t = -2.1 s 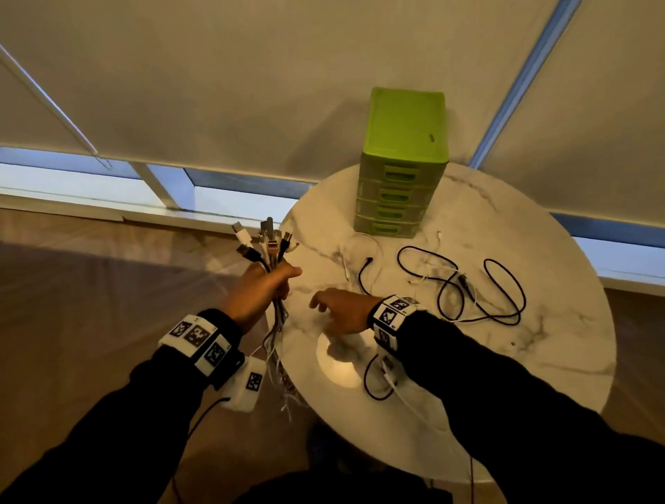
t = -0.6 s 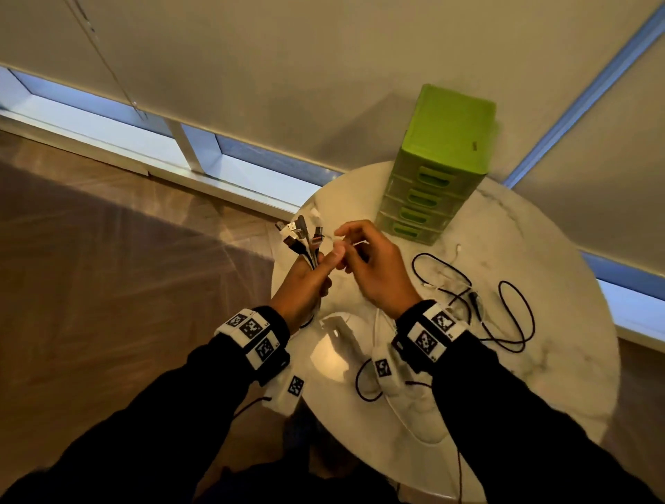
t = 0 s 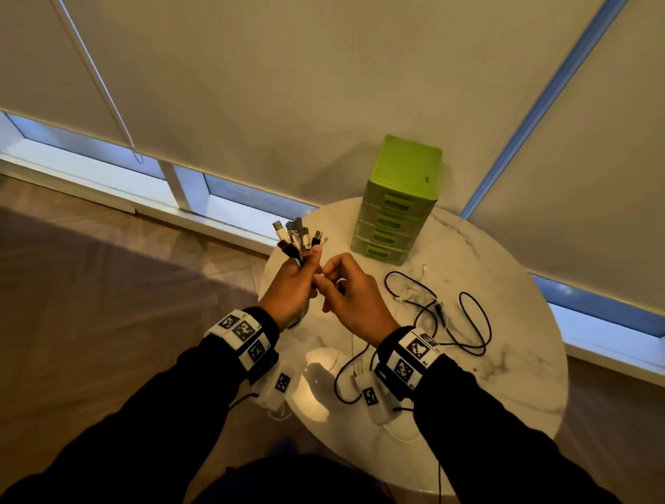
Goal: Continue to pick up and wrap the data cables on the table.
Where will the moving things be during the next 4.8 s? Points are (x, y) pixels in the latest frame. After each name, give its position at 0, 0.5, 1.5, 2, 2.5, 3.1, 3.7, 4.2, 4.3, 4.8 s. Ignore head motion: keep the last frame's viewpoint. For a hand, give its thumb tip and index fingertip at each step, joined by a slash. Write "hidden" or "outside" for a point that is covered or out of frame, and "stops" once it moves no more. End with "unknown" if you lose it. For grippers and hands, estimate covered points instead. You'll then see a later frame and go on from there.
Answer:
bundle of data cables: (302, 260) (255, 187) (301, 210) (276, 201) (239, 217) (92, 274) (53, 270) (114, 263) (121, 261) (150, 257)
thin white cable: (327, 283) (338, 276) (350, 249) (361, 215) (304, 243) (115, 258) (106, 280) (127, 343) hidden hidden
left hand: (316, 245)/(324, 271) (260, 151)/(259, 185) (317, 189)/(327, 215) (293, 183)/(294, 211) (254, 194)/(256, 217) (103, 231)/(126, 256) (54, 229)/(87, 239) (112, 225)/(145, 241) (126, 227)/(144, 252) (165, 237)/(164, 224)
right hand: (317, 275)/(324, 277) (371, 316)/(378, 339) (354, 256)/(354, 284) (385, 241)/(383, 260) (305, 220)/(299, 231) (237, 298)/(227, 287) (161, 238)/(161, 238) (105, 292)/(82, 260) (108, 278)/(89, 265) (147, 266)/(126, 277)

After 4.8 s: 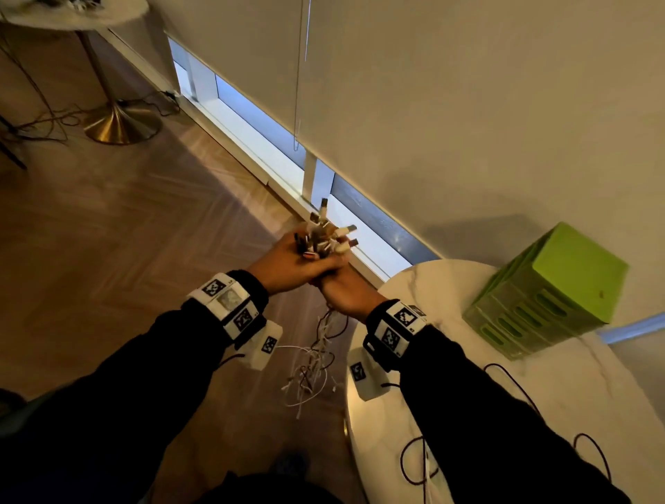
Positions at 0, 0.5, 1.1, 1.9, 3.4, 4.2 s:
bundle of data cables: (324, 265) (350, 254) (384, 280) (424, 314) (540, 362) (510, 343)
thin white cable: hidden hidden hidden (549, 443) (569, 437) (530, 381)
left hand: (349, 258)/(350, 243) (327, 276)/(321, 275) (393, 274)/(402, 275) (462, 308)/(443, 319) (575, 368)/(565, 381) (526, 342)/(517, 363)
right hand: (314, 270)/(295, 271) (340, 239)/(350, 257) (372, 277)/(377, 286) (382, 333)/(390, 349) (547, 388)/(539, 382) (525, 374)/(518, 385)

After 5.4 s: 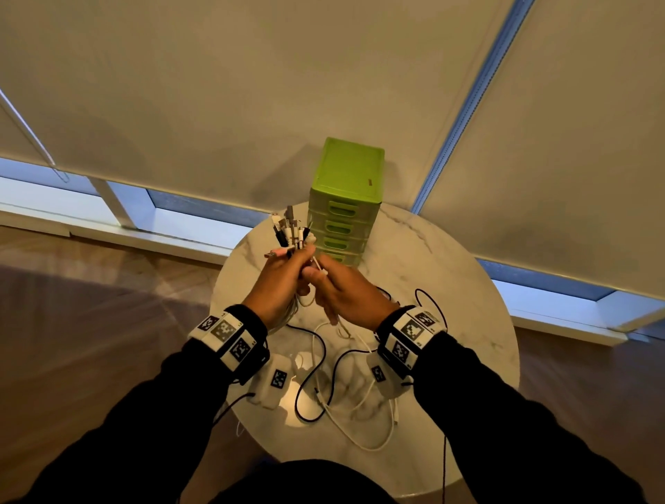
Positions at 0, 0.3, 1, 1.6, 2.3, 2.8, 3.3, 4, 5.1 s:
bundle of data cables: (294, 255) (241, 229) (283, 253) (180, 266) outside outside (58, 304) (94, 276) (193, 290)
thin white cable: (320, 272) (300, 292) (327, 259) (237, 272) (14, 350) (8, 319) (90, 422) hidden hidden
left hand: (311, 243)/(316, 262) (246, 221)/(260, 229) (306, 235)/(304, 258) (209, 241)/(203, 256) outside outside (66, 274)/(91, 271) (152, 330)/(152, 309) (203, 261)/(225, 262)
right hand: (305, 269)/(304, 276) (314, 317)/(326, 337) (340, 242)/(340, 259) (263, 265)/(256, 268) (179, 340)/(152, 338) (36, 296)/(71, 323) (36, 319)/(4, 312) (56, 262)/(68, 264) (188, 320)/(189, 313)

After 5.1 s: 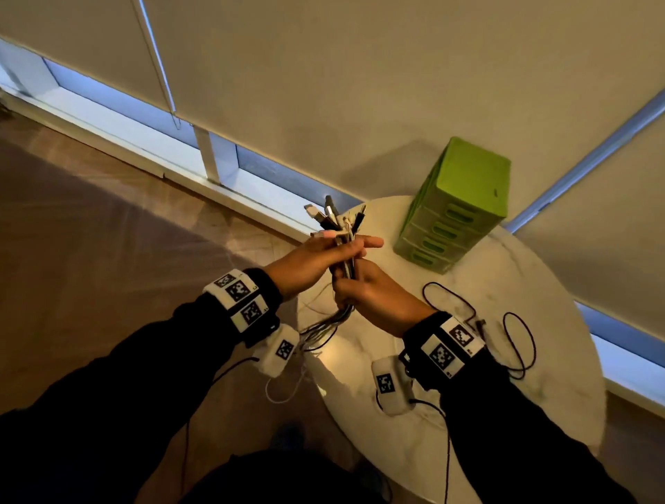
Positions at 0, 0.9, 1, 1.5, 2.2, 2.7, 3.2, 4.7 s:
bundle of data cables: (345, 265) (385, 274) (396, 281) (412, 297) (406, 305) (415, 292) (345, 229) (341, 218)
thick white cable: (418, 397) (418, 397) (418, 397) (422, 385) (425, 381) (435, 365) (381, 311) (378, 265)
left hand: (359, 240)/(379, 246) (401, 262)/(394, 274) (411, 270)/(404, 283) (422, 291)/(419, 303) (416, 294)/(412, 312) (436, 285)/(427, 304) (354, 199)/(358, 214) (356, 205)/(350, 221)
right hand: (335, 292)/(338, 286) (426, 372)/(426, 372) (430, 401)/(429, 397) (427, 391)/(425, 390) (427, 407)/(432, 406) (431, 310)/(428, 305) (400, 344)/(400, 370) (410, 249)/(404, 262)

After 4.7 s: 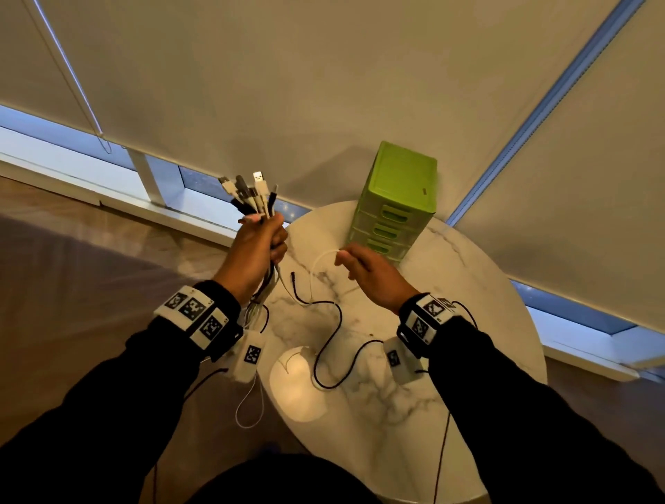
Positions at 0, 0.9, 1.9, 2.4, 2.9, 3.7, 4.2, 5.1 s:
bundle of data cables: (264, 231) (287, 271) (214, 257) (53, 305) (66, 311) (138, 279) (166, 277) (187, 252)
thick white cable: (314, 272) (321, 273) (247, 229) (178, 350) (131, 397) (161, 392) hidden hidden
left hand: (279, 217)/(272, 233) (312, 261)/(306, 277) (250, 239)/(252, 247) (59, 259)/(76, 279) (82, 272)/(99, 295) (140, 243)/(165, 239) (192, 259)/(184, 253) (208, 219)/(187, 179)
right hand: (341, 253)/(338, 266) (335, 284)/(346, 295) (254, 247)/(250, 240) (214, 304)/(196, 289) (105, 272)/(102, 249) (125, 301)/(121, 266) (158, 289)/(147, 303) (179, 259)/(182, 268)

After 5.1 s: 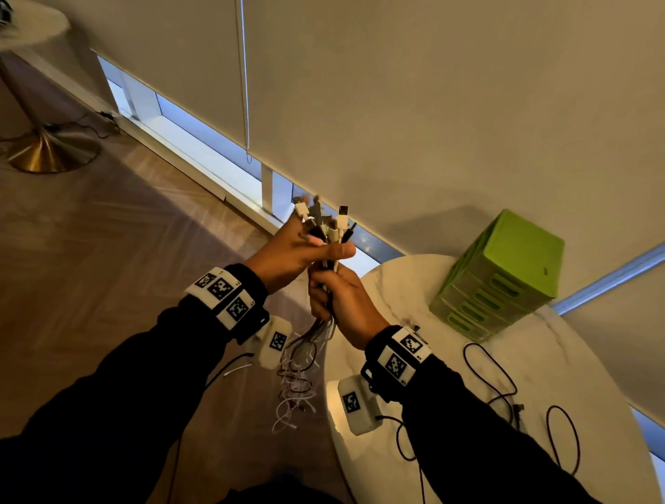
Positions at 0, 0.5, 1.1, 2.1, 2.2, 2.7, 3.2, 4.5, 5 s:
bundle of data cables: (326, 272) (328, 278) (360, 264) (422, 267) (423, 264) (393, 288) (404, 320) (518, 384) (521, 374)
black cable: (504, 397) (504, 397) (504, 397) (504, 397) (504, 397) (504, 397) (504, 397) (567, 422) outside
left hand: (357, 250)/(342, 211) (345, 250)/(339, 229) (356, 334)/(366, 293) (303, 326)/(303, 310) (312, 349)/(313, 306) (410, 261)/(430, 266) (436, 321)/(412, 333) (534, 385)/(520, 391) (530, 373)/(529, 384)
right hand: (315, 275)/(319, 284) (314, 287)/(325, 301) (349, 246)/(364, 258) (415, 234)/(430, 244) (415, 236)/(431, 244) (382, 296)/(383, 285) (359, 337)/(370, 352) (559, 451)/(553, 445) (626, 419)/(630, 423)

